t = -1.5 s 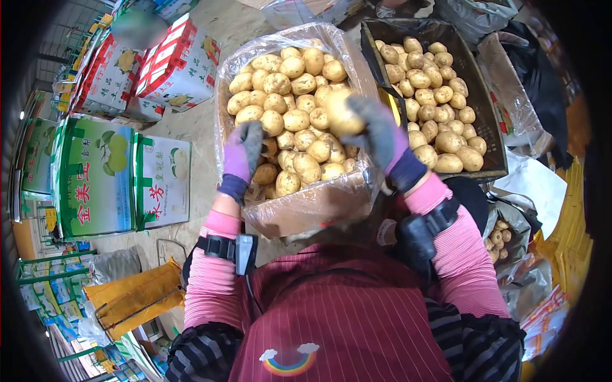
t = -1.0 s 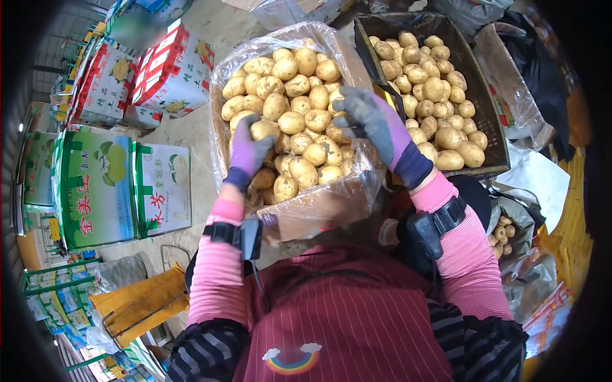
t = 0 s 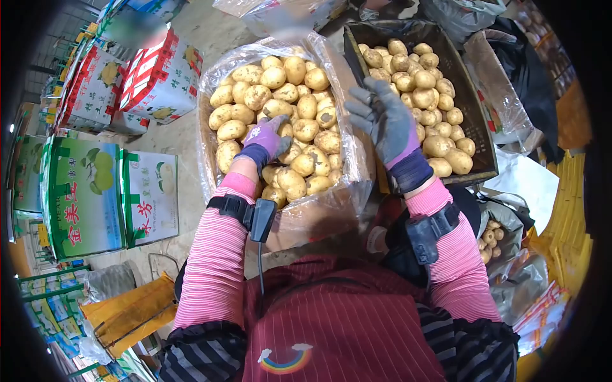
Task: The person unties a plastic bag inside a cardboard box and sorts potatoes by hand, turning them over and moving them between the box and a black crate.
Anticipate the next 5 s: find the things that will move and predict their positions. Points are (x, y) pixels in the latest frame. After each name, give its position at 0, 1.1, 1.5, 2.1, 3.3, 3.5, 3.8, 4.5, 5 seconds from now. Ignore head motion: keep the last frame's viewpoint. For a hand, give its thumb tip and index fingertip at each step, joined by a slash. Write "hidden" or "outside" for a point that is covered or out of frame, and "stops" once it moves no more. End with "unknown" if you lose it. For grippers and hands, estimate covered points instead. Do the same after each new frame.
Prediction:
left hand: (288, 142)/(282, 118) (237, 164)/(223, 146) (239, 163)/(220, 143) (241, 170)/(217, 145) (226, 179)/(219, 163) (226, 180)/(216, 162) (220, 191)/(188, 177) (224, 213)/(213, 208) (234, 204)/(231, 200)
right hand: (386, 82)/(368, 82) (396, 83)/(376, 84) (341, 109)/(339, 100) (338, 128)/(338, 115) (333, 133)/(337, 118) (330, 136)/(337, 119) (323, 149)/(330, 126) (323, 172)/(323, 147) (317, 174)/(319, 149)

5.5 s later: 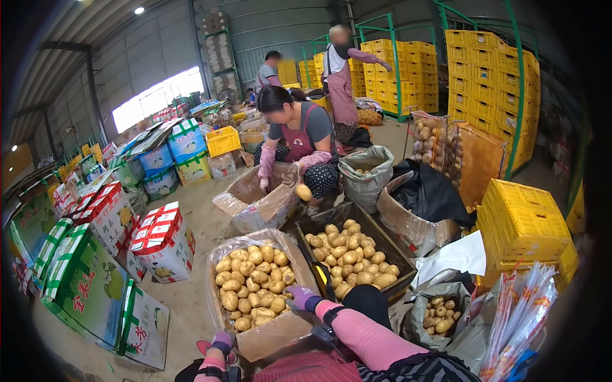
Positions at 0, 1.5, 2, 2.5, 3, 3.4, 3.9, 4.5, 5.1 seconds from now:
oval yellow potato: (229, 301) (229, 301) (229, 301) (229, 301) (235, 292) (237, 285) stops
yellow potato: hidden hidden hidden hidden hidden (271, 287) (306, 261) hidden hidden
left hand: (229, 334)/(229, 334) (266, 321)/(256, 309) (266, 328)/(257, 315) (237, 301)/(226, 291) (238, 295)/(232, 289) (257, 278)/(270, 282) (287, 310)/(282, 303) (271, 309)/(269, 300) (240, 286)/(238, 279)
right hand: (285, 301)/(285, 291) (289, 304)/(290, 303) (279, 298)/(279, 291) (275, 261)/(272, 256) (284, 266)/(280, 261) (285, 293)/(281, 269) (309, 258)/(304, 262) (296, 258)/(293, 256) (284, 266)/(282, 265)

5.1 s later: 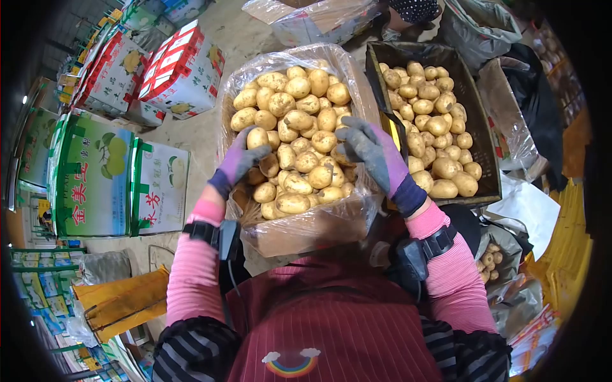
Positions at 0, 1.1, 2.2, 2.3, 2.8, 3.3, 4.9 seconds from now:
long pale potato: hidden hidden (270, 157) (292, 162) (434, 99) (437, 124) (437, 124)
yellow potato: hidden hidden hidden hidden hidden (305, 123) (303, 141)
left hand: (260, 147)/(260, 129) (284, 143)/(263, 123) (269, 154)/(276, 143) (274, 143)/(299, 151) (286, 131)/(279, 124) (298, 116)/(306, 112) (288, 126)/(284, 123)
right hand: (347, 134)/(342, 124) (388, 116)/(375, 111) (337, 155)/(339, 128) (324, 183)/(329, 131) (432, 109)/(411, 106) (378, 124)/(371, 113) (367, 129)/(363, 115)

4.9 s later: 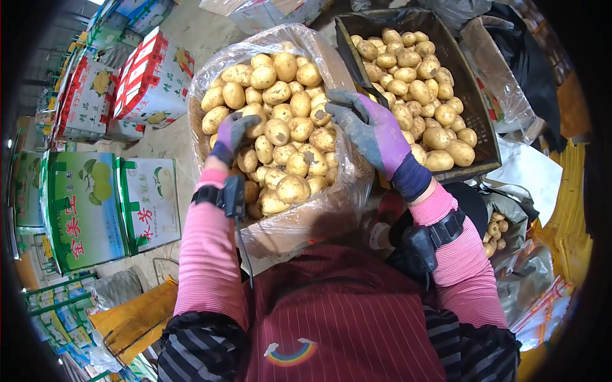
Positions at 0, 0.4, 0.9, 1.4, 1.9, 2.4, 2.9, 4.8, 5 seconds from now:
large yellow potato: (252, 121) (297, 141) (419, 60) (423, 75) (423, 75) (423, 75) (423, 75) hidden hidden
potato with a dirt patch: hidden hidden hidden hidden hidden (314, 159) (296, 171) (405, 78) (405, 78)
left hand: (258, 120)/(254, 116) (265, 135)/(278, 118) (314, 168)/(310, 151) (307, 172)/(308, 147) (305, 171)/(311, 151) (312, 177)/(298, 130) (291, 170)/(289, 150) (266, 152)/(267, 135) (271, 155)/(275, 140)
right hand: (337, 112)/(332, 96) (319, 134)/(309, 124) (424, 72)/(403, 68) (386, 78)/(369, 71) (370, 83)/(360, 77) (314, 171)/(305, 116) (310, 138)/(298, 128) (363, 77)/(345, 76) (353, 81)/(336, 81)

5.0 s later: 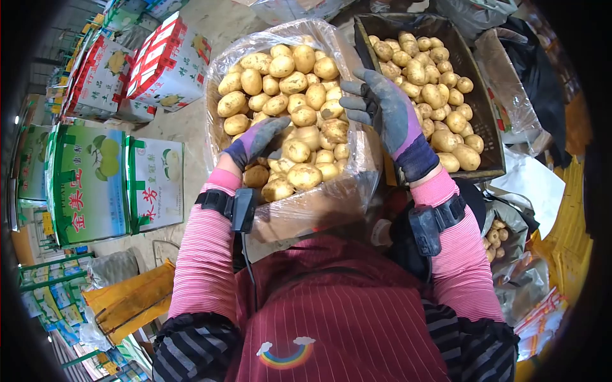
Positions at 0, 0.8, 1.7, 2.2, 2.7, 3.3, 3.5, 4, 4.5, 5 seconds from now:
round speckled potato: (295, 151) (325, 150) stops
left hand: (284, 140)/(289, 128) (277, 148)/(263, 124) (248, 147)/(248, 135) (276, 131)/(277, 119) (262, 98)/(263, 96) (272, 133)/(276, 124) (274, 131)/(278, 122) (274, 135)/(279, 123) (275, 140)/(275, 122) (278, 131)/(274, 123)
right hand: (371, 74)/(355, 74) (347, 83)/(339, 81) (331, 97)/(329, 91) (329, 105)/(330, 92) (336, 95)/(335, 85) (330, 103)/(330, 89) (335, 95)/(336, 79) (343, 101)/(347, 79) (349, 101)/(349, 79) (339, 104)/(340, 83)

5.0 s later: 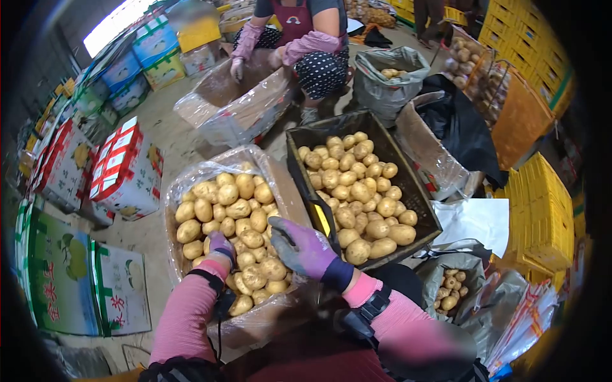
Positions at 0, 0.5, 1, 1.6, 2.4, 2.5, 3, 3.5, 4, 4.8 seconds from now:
left hand: (231, 252)/(226, 245) (223, 255)/(222, 248) (225, 254)/(223, 244) (217, 255)/(218, 239) (227, 262)/(224, 250) (227, 262)/(223, 250) (222, 262)/(216, 250) (227, 265)/(220, 240) (227, 256)/(223, 243) (204, 314)/(190, 278)
right hand: (275, 241)/(274, 221) (268, 245)/(266, 226) (271, 241)/(269, 223) (266, 249)/(263, 229) (275, 239)/(273, 221) (278, 240)/(276, 222) (272, 243)/(270, 224) (263, 251)/(260, 232) (260, 255)/(255, 236) (233, 313)/(223, 266)

